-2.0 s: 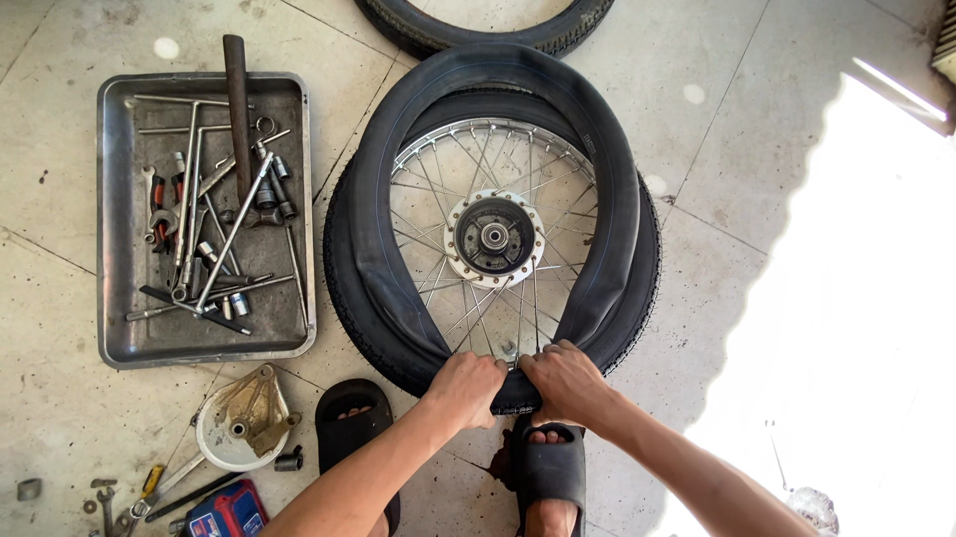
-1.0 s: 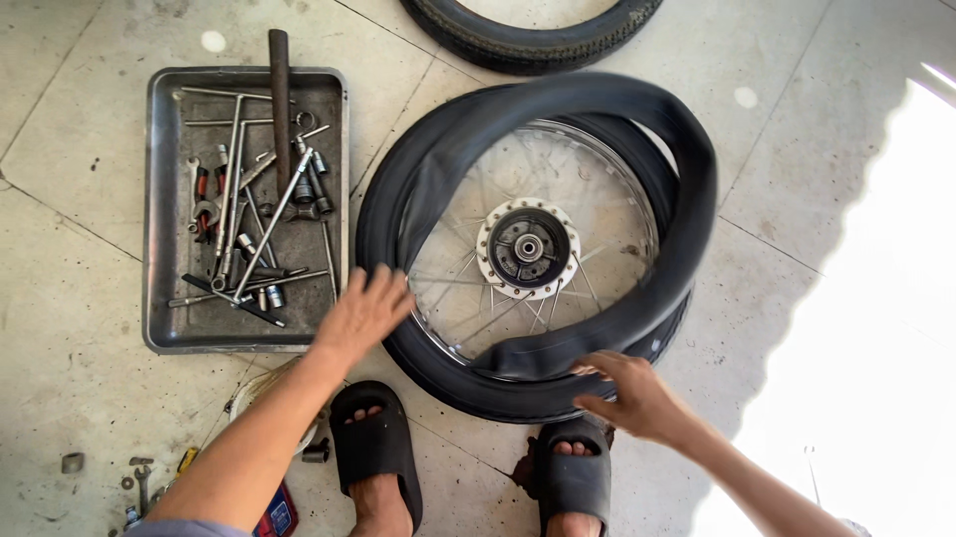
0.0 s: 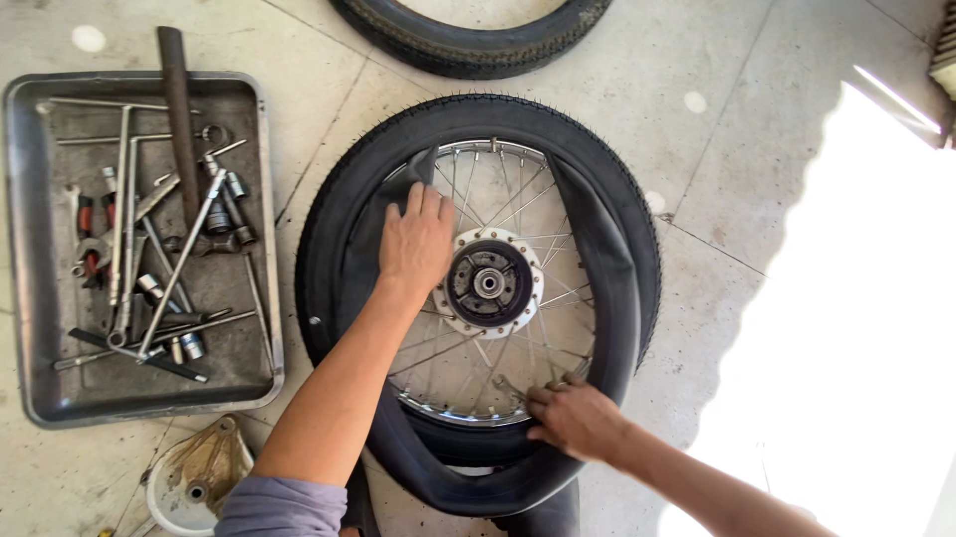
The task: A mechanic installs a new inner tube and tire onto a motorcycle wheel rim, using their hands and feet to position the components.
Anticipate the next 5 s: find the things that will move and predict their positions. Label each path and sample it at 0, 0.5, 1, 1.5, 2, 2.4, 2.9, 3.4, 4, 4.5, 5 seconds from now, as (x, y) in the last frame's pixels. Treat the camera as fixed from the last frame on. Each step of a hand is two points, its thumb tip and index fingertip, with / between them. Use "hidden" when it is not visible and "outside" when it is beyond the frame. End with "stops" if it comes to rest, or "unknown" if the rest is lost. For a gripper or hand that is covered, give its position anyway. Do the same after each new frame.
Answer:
black rubber inner tube: (493, 325) (489, 317) (486, 311) (482, 302) stops
left hand: (443, 234)/(446, 216) (504, 195)/(517, 170) (519, 201)/(528, 156) (509, 198)/(527, 154) (509, 201)/(528, 154) (507, 196)/(531, 145) (511, 188)/(534, 144) (511, 184)/(536, 141) (512, 191)/(533, 145) (512, 189)/(532, 149) (513, 182)/(531, 149)
right hand: (526, 447)/(533, 418) (578, 274)/(571, 277) (561, 173)/(557, 131) (552, 166)/(543, 145) (528, 200)/(536, 164) (529, 210)/(541, 157) (543, 187)/(538, 173) (555, 183)/(535, 167) (546, 203)/(541, 169) (543, 201)/(541, 162) (541, 200)/(540, 161)

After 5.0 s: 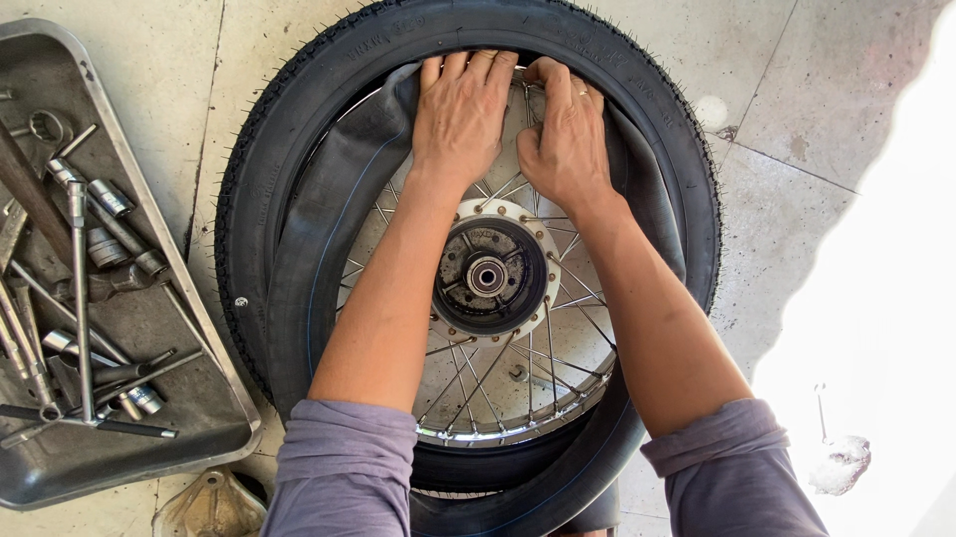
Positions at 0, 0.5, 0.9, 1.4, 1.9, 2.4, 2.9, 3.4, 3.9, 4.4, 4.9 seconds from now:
spoked motorcycle wheel with black tire: (484, 273) (484, 272) (485, 272) (485, 273) (485, 272) (494, 277) (489, 287) (488, 273) (477, 240) (490, 235) (485, 263)
black rubber inner tube: (478, 301) (479, 299) (480, 297) (480, 296) (480, 295) (504, 326) (528, 310) (535, 250) (503, 211) (509, 205) (514, 237)
left hand: (495, 114)/(517, 58) (494, 101)/(520, 51) (495, 107)/(521, 53) (499, 89)/(518, 62) (488, 110)/(515, 69) (442, 117)/(463, 53) (360, 379)/(365, 333) (446, 473)/(465, 430) (494, 440)/(504, 418) (510, 470)/(511, 414) (449, 478)/(465, 422)
right hand: (540, 143)/(533, 81) (539, 132)/(531, 74) (537, 129)/(533, 73) (538, 126)/(534, 72) (530, 127)/(534, 95) outside/(547, 504) (615, 438)/(580, 417) (523, 499)/(509, 436) (541, 440)/(520, 399) (567, 456)/(551, 413) (514, 511)/(503, 459)

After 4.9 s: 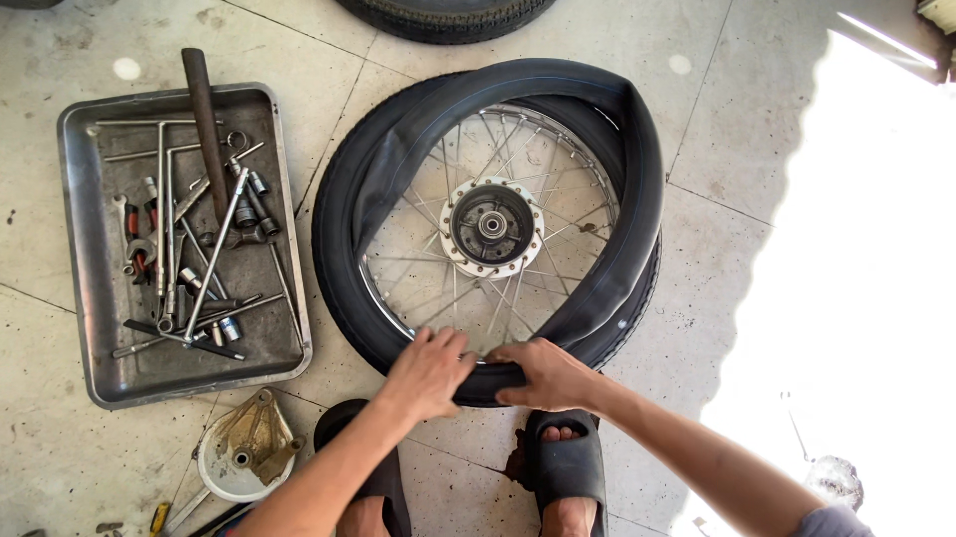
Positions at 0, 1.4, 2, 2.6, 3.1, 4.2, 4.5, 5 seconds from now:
black rubber inner tube: (511, 209) (542, 211) (565, 231) (590, 217) (597, 213) (604, 229) (612, 228) (603, 246)
left hand: (452, 413)/(470, 366) (456, 408)/(476, 376) (419, 405)/(456, 356) (451, 409)/(475, 356) (466, 425)/(477, 388) (448, 424)/(464, 369) (463, 421)/(466, 388) (409, 395)/(427, 373)
right hand: (502, 404)/(497, 371) (514, 434)/(522, 389) (577, 352)/(591, 357) (497, 438)/(498, 360) (510, 443)/(519, 395) (499, 418)/(495, 352) (505, 436)/(510, 378) (527, 368)/(535, 357)

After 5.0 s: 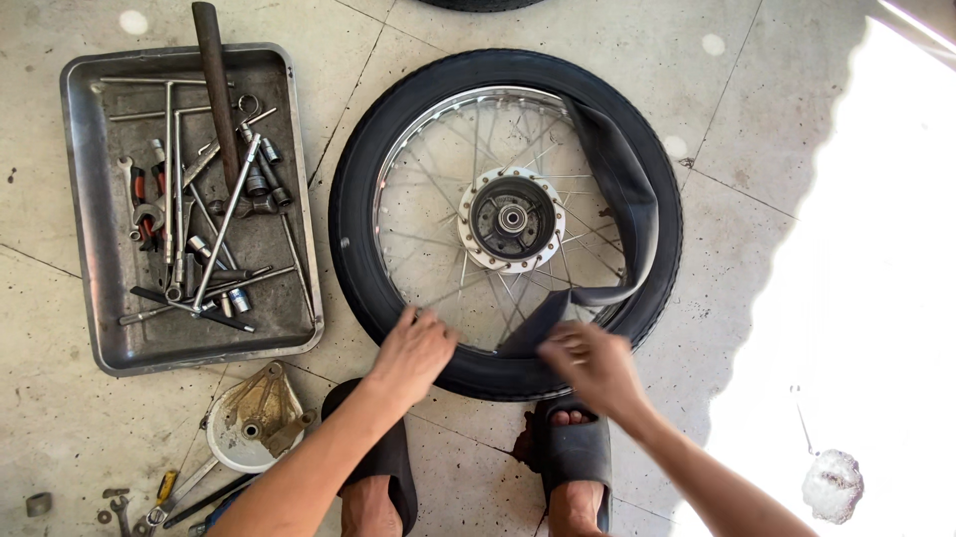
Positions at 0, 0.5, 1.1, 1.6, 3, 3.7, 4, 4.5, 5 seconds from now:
spoked motorcycle wheel with black tire: (511, 219) (510, 222) (513, 221) (516, 220) (517, 218) (497, 186) (502, 187) (501, 182) (494, 191)
black rubber inner tube: (630, 231) (611, 260) (628, 261) (630, 254) (624, 277) (543, 288) (557, 286) (596, 280) (517, 316)
left hand: (424, 375)/(443, 353) (436, 396)/(470, 322) (462, 401)/(485, 352) (466, 405)/(480, 365) (484, 410)/(484, 373) (452, 378)/(464, 296) (465, 376)/(467, 321) (467, 380)/(465, 336) (472, 385)/(487, 311)
right hand: (546, 352)/(554, 341) (602, 285)/(631, 267) (504, 423)/(508, 333) (512, 420)/(520, 366) (514, 413)/(524, 374) (504, 360)/(521, 294) (490, 384)/(494, 307) (502, 376)/(511, 340) (546, 382)/(541, 308)

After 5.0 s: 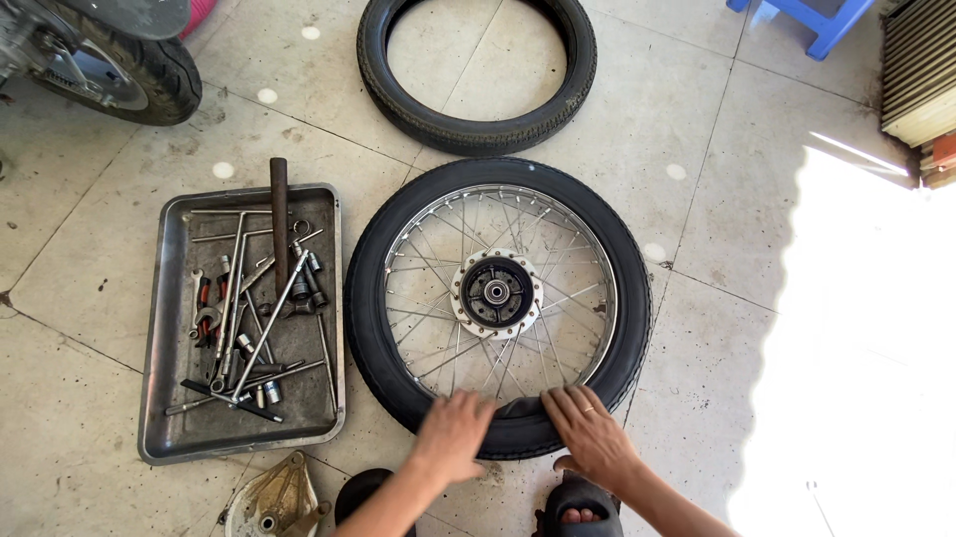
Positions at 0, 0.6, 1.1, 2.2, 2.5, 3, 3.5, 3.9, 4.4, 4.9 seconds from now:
spoked motorcycle wheel with black tire: (496, 294) (497, 286) (504, 300) (529, 327) (536, 326) (534, 331) (534, 325) (529, 333) (516, 326) (517, 327)
left hand: (478, 478)/(491, 402) (498, 475)/(496, 408) (498, 493)/(498, 440) (469, 513)/(472, 460) (451, 492)/(497, 442) (519, 520)/(528, 456) (518, 516)/(518, 476) (444, 444)/(444, 436) (414, 313)/(399, 273) (433, 248)/(441, 230)
right hand: (551, 477)/(542, 399) (528, 471)/(528, 421) (527, 483)/(535, 449) (609, 504)/(595, 471) (666, 417)/(634, 414) (562, 528)/(555, 455) (574, 524)/(581, 479) (575, 444)/(567, 426) (581, 367)/(577, 357) (535, 248)/(529, 196)

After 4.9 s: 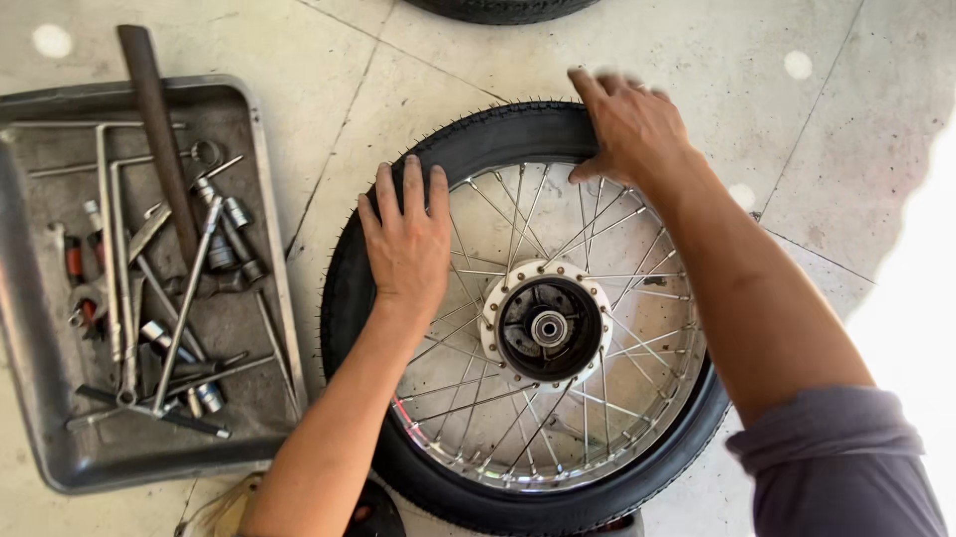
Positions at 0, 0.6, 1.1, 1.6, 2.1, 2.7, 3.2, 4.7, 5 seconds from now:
spoked motorcycle wheel with black tire: (547, 327) (536, 340) (536, 344) (535, 351) (534, 355) (537, 343) (516, 323) (617, 185) (617, 185)
left hand: (419, 204)/(431, 175) (549, 234)/(540, 188) (563, 237)/(549, 168) (578, 202)/(553, 182) (633, 239)/(656, 222) (375, 433)/(401, 368) (389, 517)/(452, 473) (504, 437)/(513, 382) (502, 416)/(510, 373)
right hand: (575, 195)/(573, 105) (611, 188)/(587, 129) (607, 185)/(592, 131) (656, 223)/(641, 146) (670, 229)/(642, 148) (705, 430)/(687, 370) outside (606, 493)/(602, 466) (605, 476)/(604, 448)

